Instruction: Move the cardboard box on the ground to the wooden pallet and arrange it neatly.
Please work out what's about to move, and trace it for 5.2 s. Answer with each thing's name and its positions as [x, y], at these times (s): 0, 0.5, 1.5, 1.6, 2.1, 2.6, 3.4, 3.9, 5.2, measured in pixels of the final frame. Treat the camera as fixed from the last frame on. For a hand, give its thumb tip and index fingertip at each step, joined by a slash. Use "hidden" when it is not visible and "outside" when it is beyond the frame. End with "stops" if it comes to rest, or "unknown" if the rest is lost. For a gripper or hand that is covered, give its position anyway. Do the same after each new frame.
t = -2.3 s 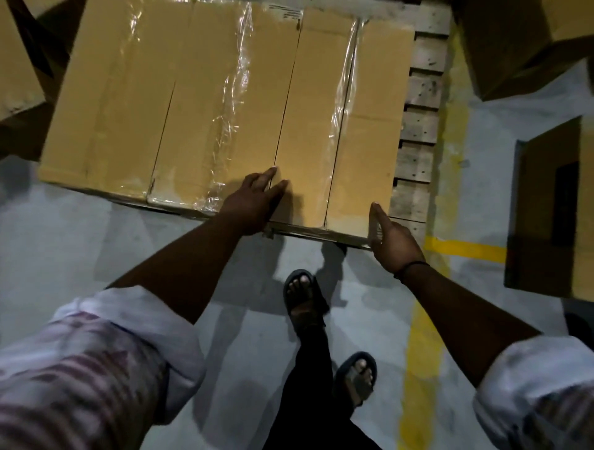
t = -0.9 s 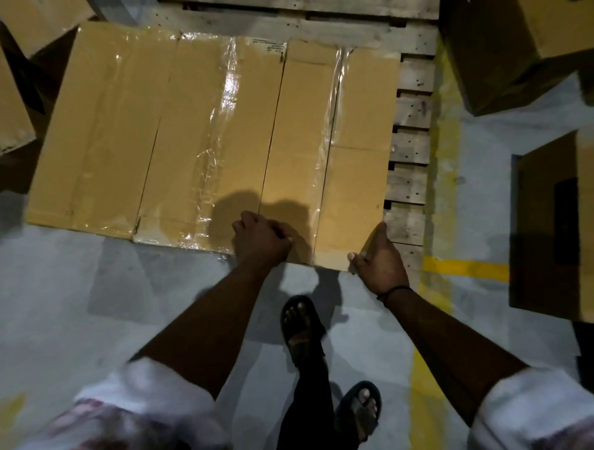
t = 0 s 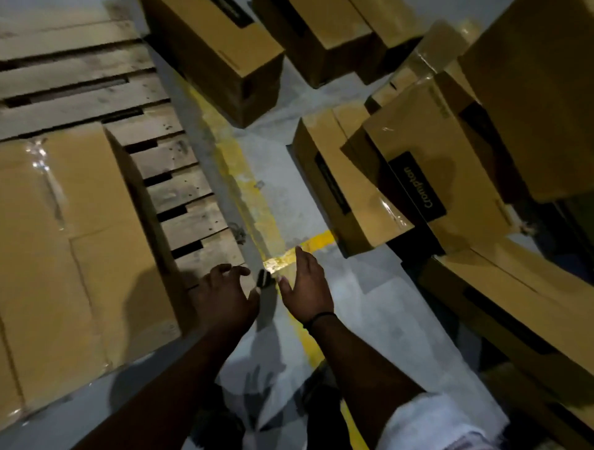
taped brown cardboard box: [432, 167] [432, 167] [422, 160] [416, 164] [402, 174] [320, 190] [244, 217] [209, 214] [218, 210]
left hand: [259, 289]/[249, 271] [377, 252]/[366, 239] [434, 163]/[416, 148] [431, 165]/[413, 150] [431, 166]/[406, 149] [319, 172]/[288, 153] [204, 197]/[168, 172] [169, 245]/[146, 205] [161, 256]/[142, 237]
right hand: [286, 277]/[304, 248] [396, 254]/[406, 232] [437, 162]/[431, 169] [442, 159]/[438, 152] [448, 147]/[452, 117] [354, 164]/[355, 132] [241, 194]/[255, 162] [220, 205]/[225, 170] [231, 215]/[240, 179]

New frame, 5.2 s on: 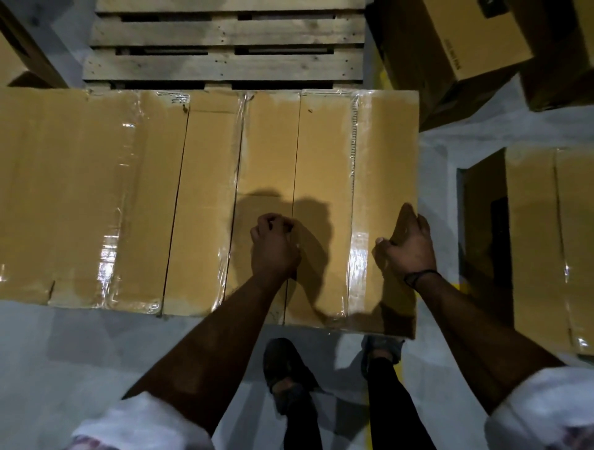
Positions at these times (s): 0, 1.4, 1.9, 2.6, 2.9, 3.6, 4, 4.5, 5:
taped brown cardboard box: [355, 212] [338, 206] [320, 197] stops
left hand: [299, 248]/[292, 222] [293, 266]/[285, 224] [379, 405]/[362, 306] unknown
right hand: [380, 239]/[409, 205] [355, 241]/[375, 197] [395, 375]/[435, 247] unknown

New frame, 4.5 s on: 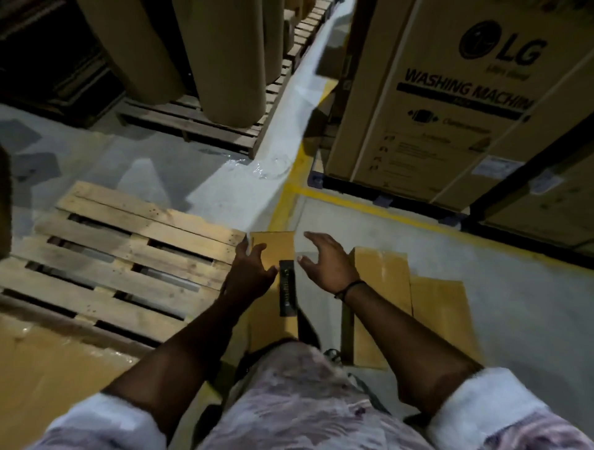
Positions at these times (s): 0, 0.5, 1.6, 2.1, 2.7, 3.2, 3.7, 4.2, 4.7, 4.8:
brown Crompton cardboard box: [274, 292] [274, 292] [274, 292] [274, 292] [274, 292] [275, 297] [297, 300] [293, 284] [265, 265] [248, 265]
left hand: [279, 269]/[263, 249] [292, 226]/[272, 213] [239, 177]/[221, 188] [266, 175]/[270, 197] [310, 212]/[317, 226] [294, 248]/[291, 260] [320, 264]/[325, 272] [314, 260]/[327, 271] [278, 231]/[301, 255] [265, 230]/[287, 257]
right hand: [300, 256]/[307, 233] [300, 220]/[297, 200] [228, 137]/[206, 133] [236, 156]/[215, 167] [271, 220]/[257, 234] [277, 267]/[259, 277] [294, 275]/[273, 290] [297, 261]/[278, 280] [267, 241]/[243, 256] [252, 240]/[226, 254]

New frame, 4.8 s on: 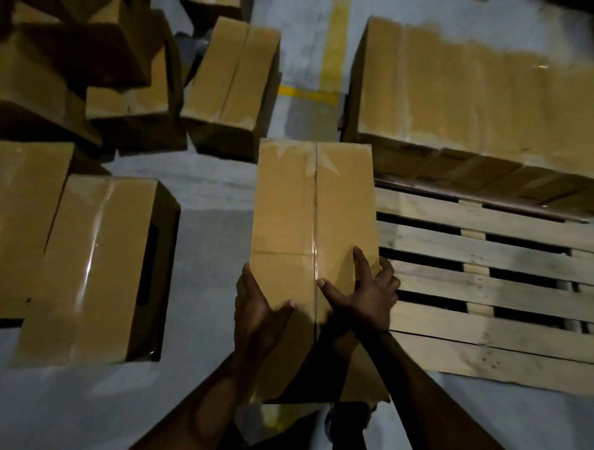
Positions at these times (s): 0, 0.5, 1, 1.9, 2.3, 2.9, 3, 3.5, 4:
brown Crompton cardboard box: [316, 267] [379, 257] [370, 244] [361, 238] [361, 237] [362, 236] stops
left hand: [302, 298]/[249, 262] [379, 275]/[339, 238] [374, 255]/[342, 225] [365, 269]/[344, 235] [368, 267]/[349, 231] [372, 267]/[353, 228] [371, 269]/[352, 231] [370, 268]/[356, 230] [383, 329]/[378, 265]
right hand: [322, 280]/[359, 247] [400, 266]/[433, 244] [405, 259]/[429, 232] [409, 264]/[431, 237] [412, 264]/[433, 239] [415, 266]/[434, 242] [414, 267]/[433, 243] [412, 263]/[430, 240] [394, 328]/[405, 277]

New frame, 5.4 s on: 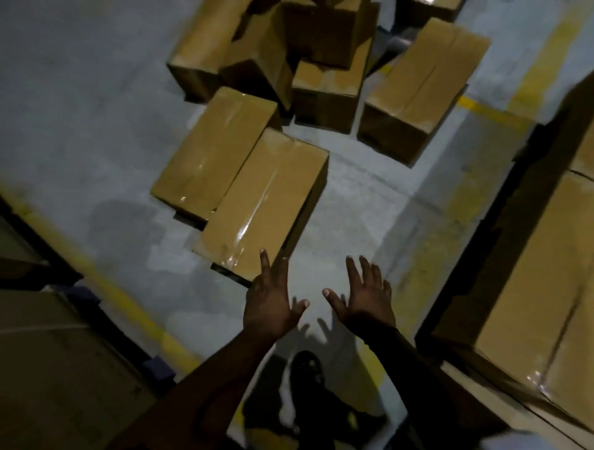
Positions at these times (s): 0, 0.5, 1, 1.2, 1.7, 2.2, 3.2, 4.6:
taped brown cardboard box: [265, 204] [265, 204] [276, 207] [287, 210] [292, 208] [365, 256] outside outside
left hand: [312, 296]/[284, 255] [259, 252]/[234, 223] [258, 223]/[243, 198] [261, 207]/[249, 177] [281, 203]/[258, 169] [397, 222]/[348, 170] outside outside
right hand: [327, 286]/[352, 255] [271, 245]/[294, 220] [277, 236]/[288, 207] [282, 233]/[297, 212] [286, 208]/[310, 191] [426, 209]/[466, 195] outside outside

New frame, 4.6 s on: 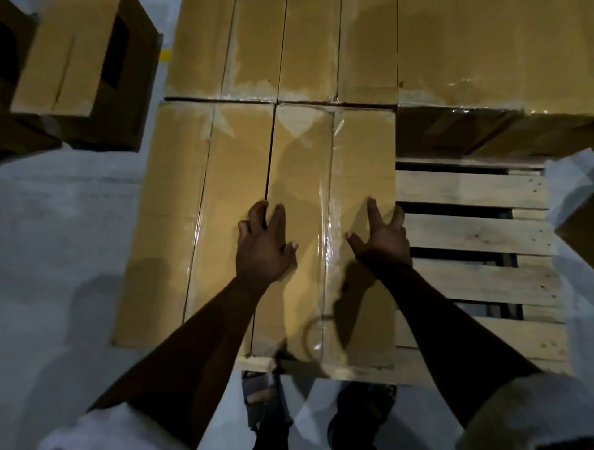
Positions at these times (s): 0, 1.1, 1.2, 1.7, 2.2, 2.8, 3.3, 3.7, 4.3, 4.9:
taped brown cardboard box: [328, 232] [329, 234] [328, 233] [329, 233] [332, 212] [332, 212] [332, 212] [332, 212] hidden hidden
left hand: [296, 246]/[278, 207] [264, 353]/[278, 285] [263, 352]/[279, 284] [267, 363]/[278, 282] outside unknown
right hand: [347, 233]/[373, 196] [340, 362]/[355, 308] [334, 356]/[359, 303] [347, 331]/[389, 290] outside unknown

